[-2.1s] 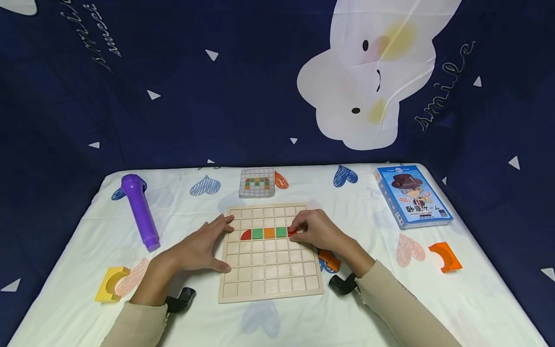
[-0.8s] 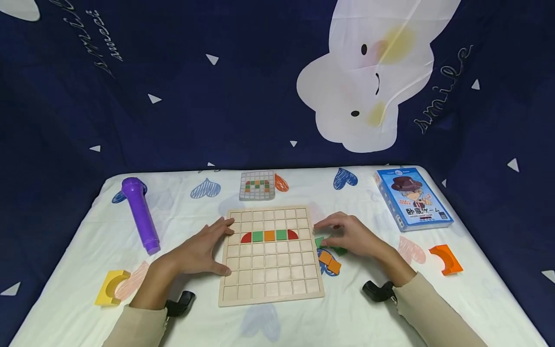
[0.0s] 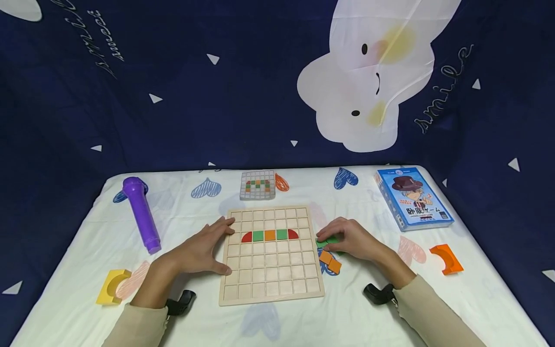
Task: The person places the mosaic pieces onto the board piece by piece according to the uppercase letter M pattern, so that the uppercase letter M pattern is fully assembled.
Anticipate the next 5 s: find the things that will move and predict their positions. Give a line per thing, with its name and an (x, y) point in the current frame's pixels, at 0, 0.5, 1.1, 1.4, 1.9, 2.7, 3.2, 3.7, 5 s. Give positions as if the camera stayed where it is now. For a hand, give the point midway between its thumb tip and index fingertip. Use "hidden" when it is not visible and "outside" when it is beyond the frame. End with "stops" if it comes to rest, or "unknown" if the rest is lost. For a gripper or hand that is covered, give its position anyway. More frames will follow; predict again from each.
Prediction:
green square mosaic tile: (322, 243) (321, 241) (311, 234) (300, 236) (282, 244) (251, 249) (247, 248) stops
right hand: (315, 247) (315, 244) (306, 237) (295, 239) (276, 247) (243, 253) (239, 253) (237, 254) (260, 244)

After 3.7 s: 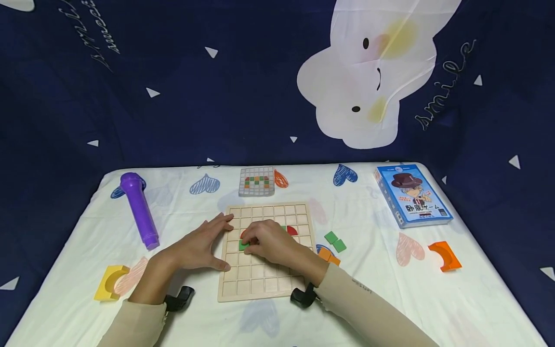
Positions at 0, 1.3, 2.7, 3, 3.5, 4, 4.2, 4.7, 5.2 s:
orange square mosaic tile: (324, 253) (324, 253) (324, 253) (324, 253) (326, 253) (326, 250) (325, 249) (313, 241) (290, 247)
right hand: (236, 251) (258, 241) (315, 254) (315, 256) (316, 257) (315, 255) (313, 252) (304, 246) (283, 251)

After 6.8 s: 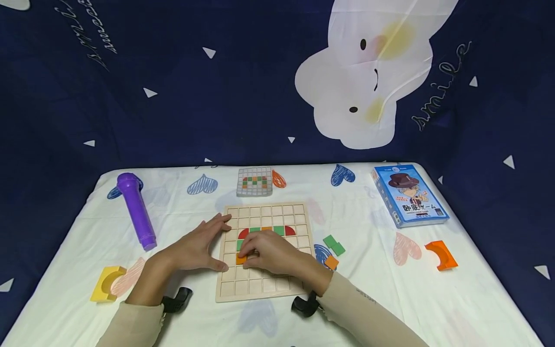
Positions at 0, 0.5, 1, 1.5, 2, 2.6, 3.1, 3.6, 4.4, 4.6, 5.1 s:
right hand: (233, 265) (234, 266) (234, 266) (242, 265) (277, 254) (315, 236) (323, 241) (324, 245) (324, 245) (325, 243) (317, 237)

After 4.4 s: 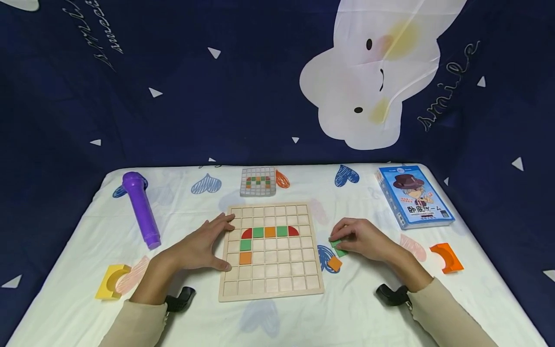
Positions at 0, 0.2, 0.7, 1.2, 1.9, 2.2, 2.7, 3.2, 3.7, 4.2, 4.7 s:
green square mosaic tile: (336, 243) (335, 242) (326, 236) (302, 237) (273, 243) stops
right hand: (327, 246) (328, 244) (321, 238) (299, 241) (266, 247) (264, 247) (264, 248) (265, 249) (264, 249) (275, 246) (296, 246)

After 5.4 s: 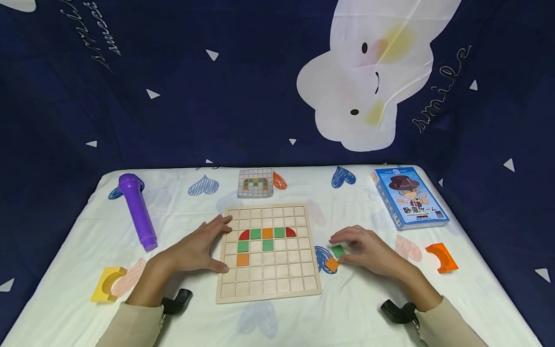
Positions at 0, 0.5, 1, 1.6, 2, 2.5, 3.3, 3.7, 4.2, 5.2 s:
green square mosaic tile: (338, 252) (338, 252) (339, 253) (336, 251) (330, 246) (313, 243) (294, 243) stops
right hand: (329, 253) (332, 256) (333, 255) (331, 254) (326, 251) (308, 246) (289, 246) (287, 248) (287, 250) (297, 253)

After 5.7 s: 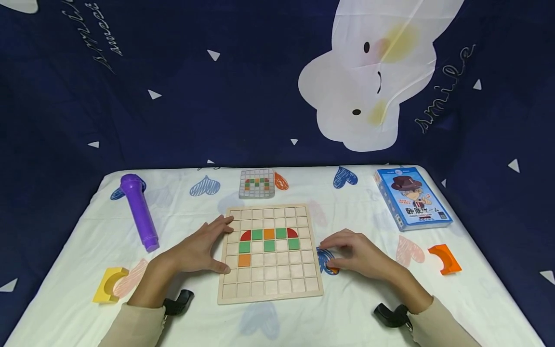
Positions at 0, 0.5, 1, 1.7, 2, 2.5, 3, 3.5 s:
orange square mosaic tile: (334, 267) (334, 264) (334, 264) (330, 254) (319, 250) (305, 254) (297, 257) (296, 257)
right hand: (318, 259) (324, 267) (324, 269) (322, 258) (312, 254) (299, 257) (291, 261) (290, 262)

